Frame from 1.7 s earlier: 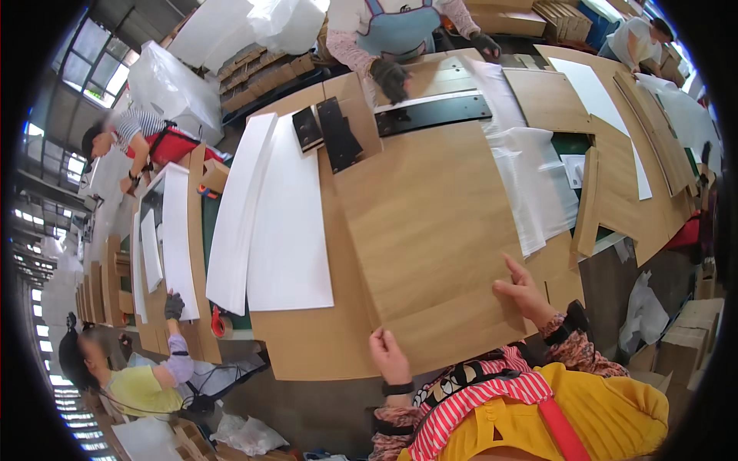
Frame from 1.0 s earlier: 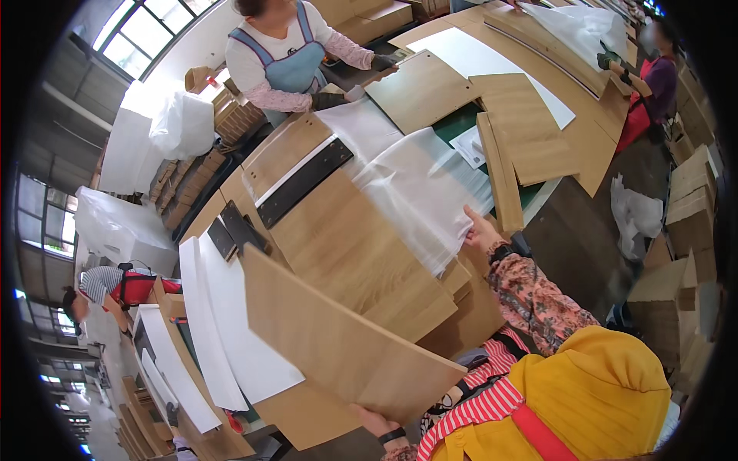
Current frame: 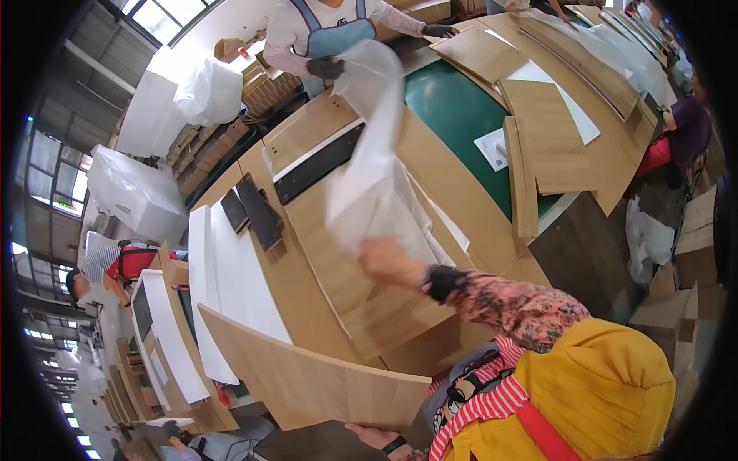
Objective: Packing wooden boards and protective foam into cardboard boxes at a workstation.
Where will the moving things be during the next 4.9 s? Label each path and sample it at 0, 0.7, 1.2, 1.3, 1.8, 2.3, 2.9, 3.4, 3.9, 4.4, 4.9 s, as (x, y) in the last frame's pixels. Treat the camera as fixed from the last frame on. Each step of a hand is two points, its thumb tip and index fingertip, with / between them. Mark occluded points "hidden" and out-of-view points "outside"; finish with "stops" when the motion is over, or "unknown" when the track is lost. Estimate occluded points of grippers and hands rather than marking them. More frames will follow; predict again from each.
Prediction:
large wooden panel: (311, 375) (367, 273) (365, 252) (362, 253) (366, 255) (362, 262) (365, 253) (358, 249) stops
thin white foam sheet: (369, 161) (312, 141) stops
bunch of narrow wooden slats: (520, 176) (520, 176) (520, 176) (520, 176) (520, 176) (520, 176) (520, 176) (512, 167) (441, 204) (409, 230) (424, 224)
left hand: (345, 425)/(355, 414) (361, 355)/(367, 352) (342, 310)/(341, 309) (343, 312)/(340, 311) (344, 311)/(341, 311) (368, 356)/(358, 350) (369, 327)/(380, 313) (327, 347)/(311, 350) (329, 314)/(321, 331) (330, 314)/(318, 330) (363, 302)/(337, 300)
right hand: (370, 263)/(354, 248) (440, 269)/(437, 246) (415, 233)/(417, 219) (415, 234)/(417, 218) (415, 235)/(421, 215) (445, 292)/(444, 263) (441, 293)/(439, 265) (507, 193)/(531, 169) (455, 241)/(465, 200) (428, 254)/(433, 224) (436, 246)/(433, 223)

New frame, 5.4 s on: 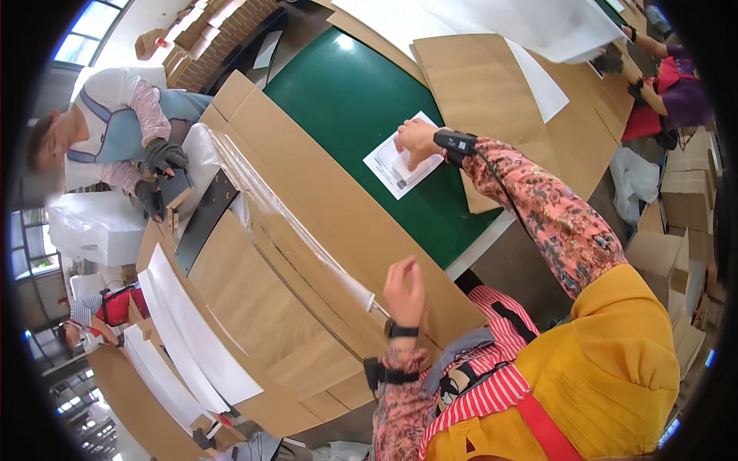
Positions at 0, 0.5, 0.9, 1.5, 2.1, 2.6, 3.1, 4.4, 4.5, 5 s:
small white foam block: (402, 148) (373, 235) (221, 229) (246, 205) (250, 198) (250, 198) (250, 198) (250, 198) (306, 198) (302, 199)
printed instruction sheet: (401, 161) (401, 161) (393, 164) (407, 143) (279, 275) (261, 319) stops
left hand: (419, 268)/(414, 260) (370, 243)/(363, 237) (220, 233)/(212, 236) (246, 211)/(242, 206) (258, 329)/(268, 329) (409, 372)/(410, 369) (442, 369)/(438, 362) (337, 388)/(334, 380) (327, 378)/(322, 370) (328, 356)/(310, 350)
right hand: (414, 168)/(399, 147) (416, 159)/(395, 131) (407, 159)/(391, 131) (414, 131)/(415, 118) (304, 273)/(294, 261) (447, 377)/(449, 371) (463, 373)/(462, 369) (322, 192)/(329, 181) (316, 183)/(324, 170) (310, 200)/(316, 179)

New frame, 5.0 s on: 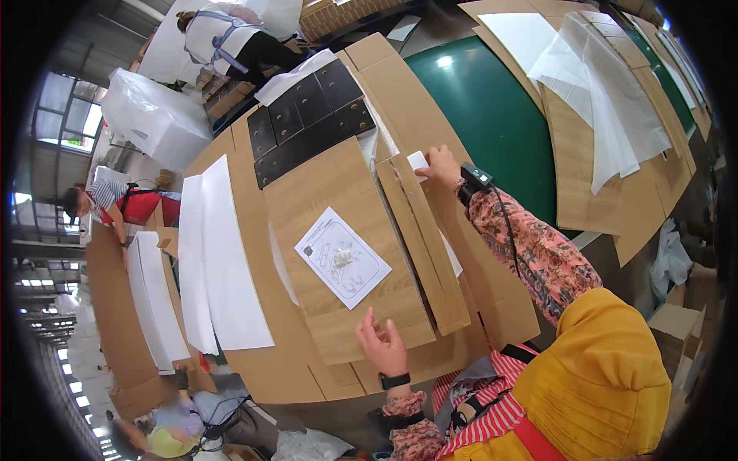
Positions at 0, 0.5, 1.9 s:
small white foam block: (419, 165) (400, 119) (377, 137)
left hand: (391, 322)/(374, 310) (470, 302)/(446, 281) (332, 339)/(317, 348)
right hand: (418, 171)/(429, 155) (400, 123)/(406, 115) (391, 159)/(396, 134)

